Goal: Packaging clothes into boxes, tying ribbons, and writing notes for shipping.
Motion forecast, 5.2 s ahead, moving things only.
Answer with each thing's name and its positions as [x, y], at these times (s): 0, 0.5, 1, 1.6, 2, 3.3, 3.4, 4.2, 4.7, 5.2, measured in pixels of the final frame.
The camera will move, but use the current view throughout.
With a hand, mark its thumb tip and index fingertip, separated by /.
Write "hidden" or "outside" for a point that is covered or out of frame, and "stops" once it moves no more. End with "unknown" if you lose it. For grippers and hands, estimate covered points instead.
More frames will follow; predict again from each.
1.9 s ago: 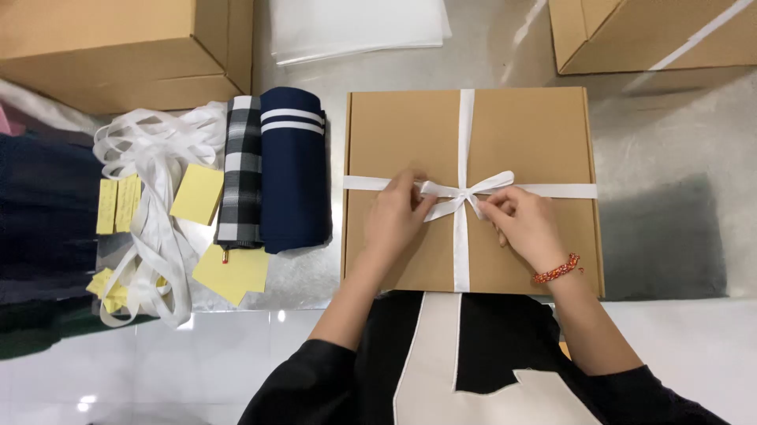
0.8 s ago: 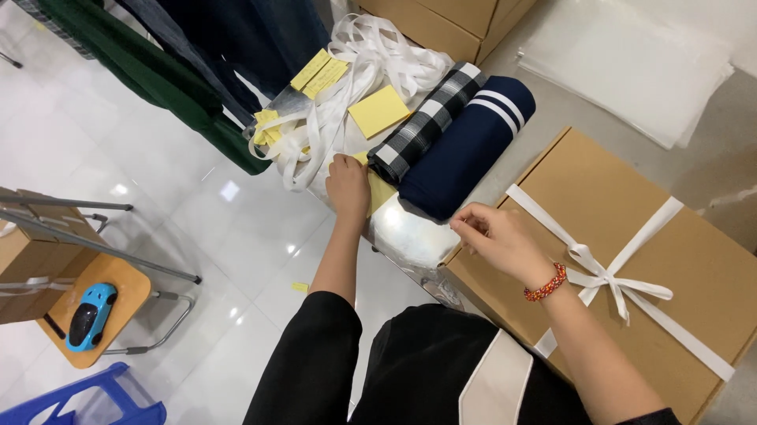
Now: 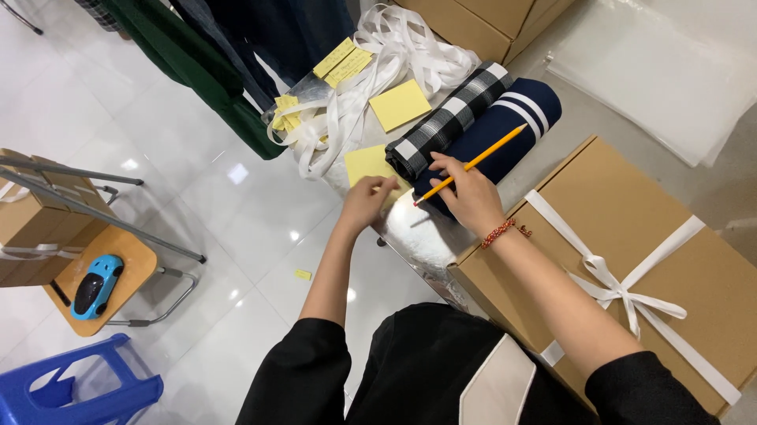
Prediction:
yellow pencil with pink eraser: [471, 164] [467, 168] [468, 169] [592, 149] outside outside outside outside outside outside
yellow sticky note: [368, 165] [378, 173] [378, 172] [485, 143] [702, 243] outside outside outside stops
left hand: [395, 177]/[395, 187] [363, 178]/[348, 177] [367, 172]/[360, 175] [460, 144]/[461, 128] [670, 225]/[690, 212] [716, 268]/[722, 209] [707, 271]/[722, 209] [695, 269]/[707, 209] [694, 270]/[716, 218] [685, 268]/[716, 214]
right hand: [434, 183]/[433, 170] [433, 178]/[433, 172] [433, 177]/[432, 170] [537, 140]/[548, 117] [689, 252]/[706, 241] outside outside [742, 255]/[740, 247] [699, 263]/[704, 258] [701, 258]/[700, 254]

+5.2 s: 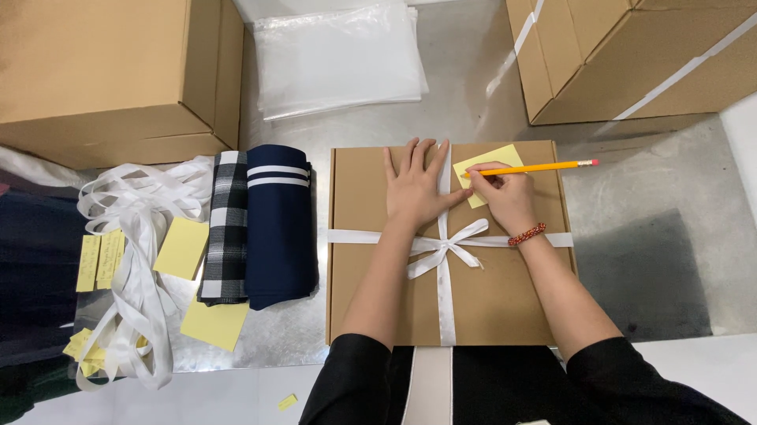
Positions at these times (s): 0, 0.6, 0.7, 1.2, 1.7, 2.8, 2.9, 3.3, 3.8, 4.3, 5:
yellow pencil with pink eraser: [530, 169] [537, 164] [537, 164] [540, 161] [543, 160] [550, 166] [551, 164] [555, 165] [556, 162] stops
right hand: [472, 173]/[469, 170] [478, 175]/[474, 171] [480, 172]/[475, 169] [481, 174]/[479, 170] [483, 173]/[480, 171] [487, 177]/[484, 169] [490, 175]/[485, 168] [493, 174]/[489, 168] stops

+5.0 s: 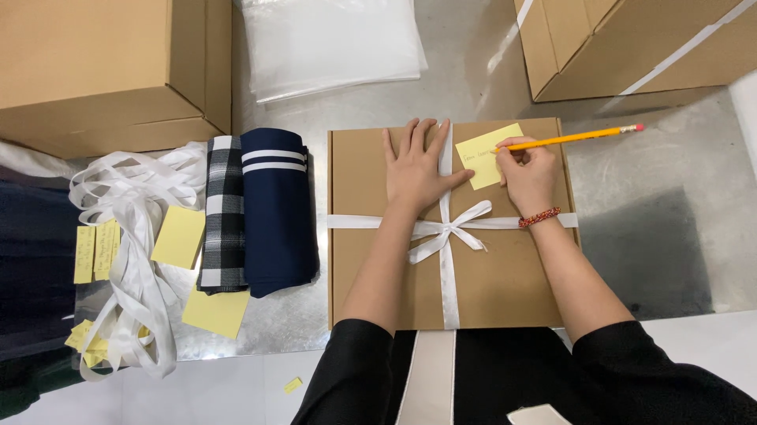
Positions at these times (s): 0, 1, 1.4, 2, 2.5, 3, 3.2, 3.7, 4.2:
yellow pencil with pink eraser: [567, 138] [546, 135] [540, 135] [543, 138] [570, 128] [589, 143] stops
right hand: [502, 154]/[498, 149] [480, 161]/[479, 155] [477, 164]/[476, 159] [481, 163]/[478, 157] [499, 150]/[493, 144] [560, 126]/[552, 119] [564, 123]/[555, 118] [560, 125]/[552, 120] [557, 127]/[550, 120]

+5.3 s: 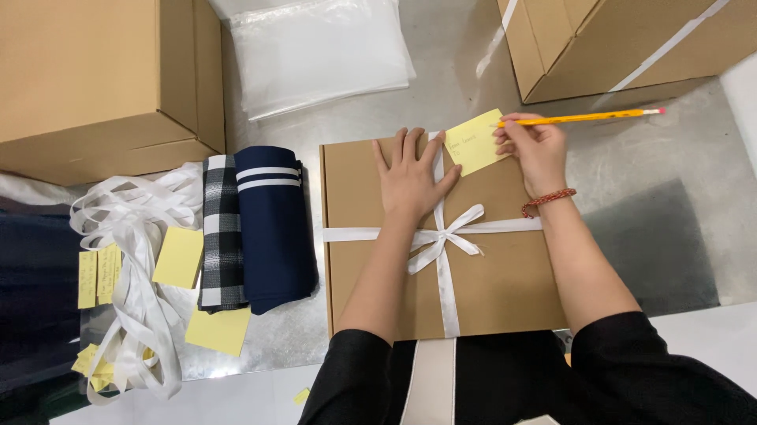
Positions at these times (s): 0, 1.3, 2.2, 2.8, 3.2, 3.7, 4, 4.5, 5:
yellow pencil with pink eraser: [580, 118] [540, 127] [545, 121] [551, 122] [550, 127] [545, 169] [542, 176] [504, 202] [524, 205]
yellow sticky note: [475, 142] [475, 142] [475, 142] [475, 142] [475, 142] [480, 154] [480, 161] [478, 162] [476, 176]
left hand: [457, 168]/[442, 135] [458, 167]/[444, 134] [457, 167]/[444, 134] [458, 166]/[444, 135] [458, 168]/[443, 132] [456, 173]/[446, 137] [461, 174]/[455, 136] [443, 160]/[423, 140] [456, 182]/[446, 154]
right hand: [505, 123]/[502, 119] [474, 143]/[473, 139] [484, 145]/[479, 141] [486, 143]/[482, 140] [486, 141]/[482, 135] [511, 133]/[506, 116] [513, 141]/[508, 122] [483, 167]/[474, 151] [505, 163]/[494, 141]

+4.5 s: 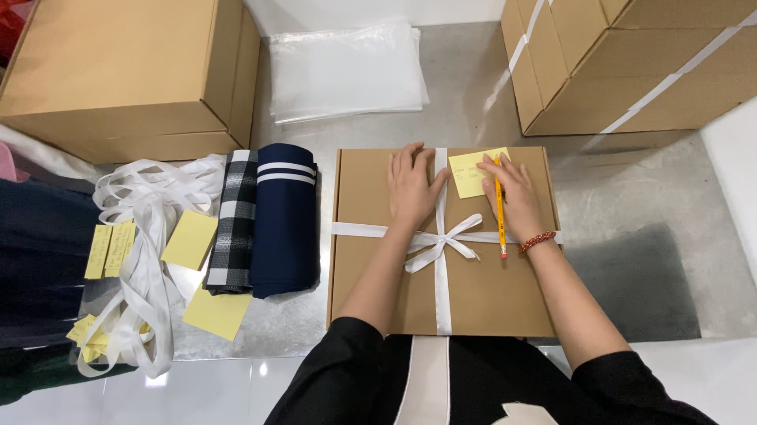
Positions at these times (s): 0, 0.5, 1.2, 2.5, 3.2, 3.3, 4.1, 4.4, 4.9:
yellow pencil with pink eraser: [500, 210] [518, 208] [517, 205] [476, 215] [401, 189] [359, 179] [254, 263] [216, 294] [216, 294]
yellow sticky note: [479, 172] [477, 182] [406, 176] [424, 201] stops
left hand: [448, 171]/[431, 152] [458, 192]/[451, 166] [387, 184]/[381, 161] [400, 204]/[401, 183] [410, 207]/[405, 201] [350, 209]/[346, 204] [199, 253]/[197, 245] [274, 220]/[282, 212] [342, 222]/[356, 224]
right hand: [483, 180]/[476, 165] [503, 172]/[494, 154] [495, 174]/[497, 155] [447, 183]/[436, 177] [410, 187]/[391, 134] [368, 199]/[349, 145] [429, 193]/[419, 154] [529, 188]/[534, 149] [554, 216]/[540, 221]

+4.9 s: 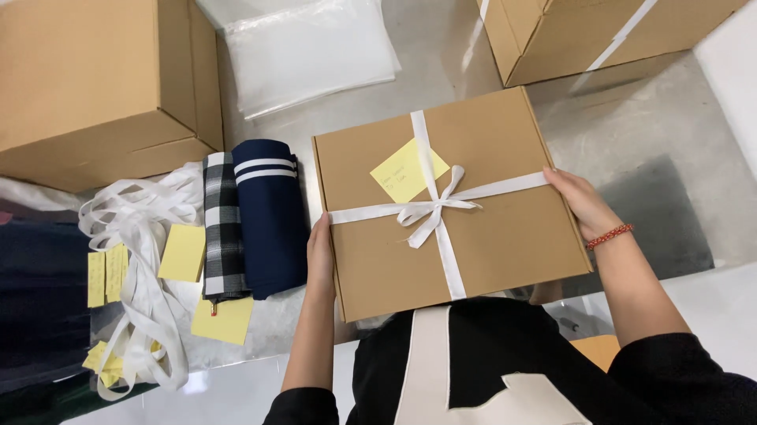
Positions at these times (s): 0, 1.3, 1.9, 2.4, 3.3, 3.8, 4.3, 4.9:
flat cardboard box tied with white ribbon: [440, 202] outside outside outside outside outside stops
left hand: [325, 213]/[342, 213] outside outside outside outside [388, 46]/outside [362, 186]/[342, 160] [357, 156]/[319, 125]
right hand: [543, 171]/[531, 178] outside outside outside outside outside [410, 138]/[418, 104] [425, 116]/[423, 103]

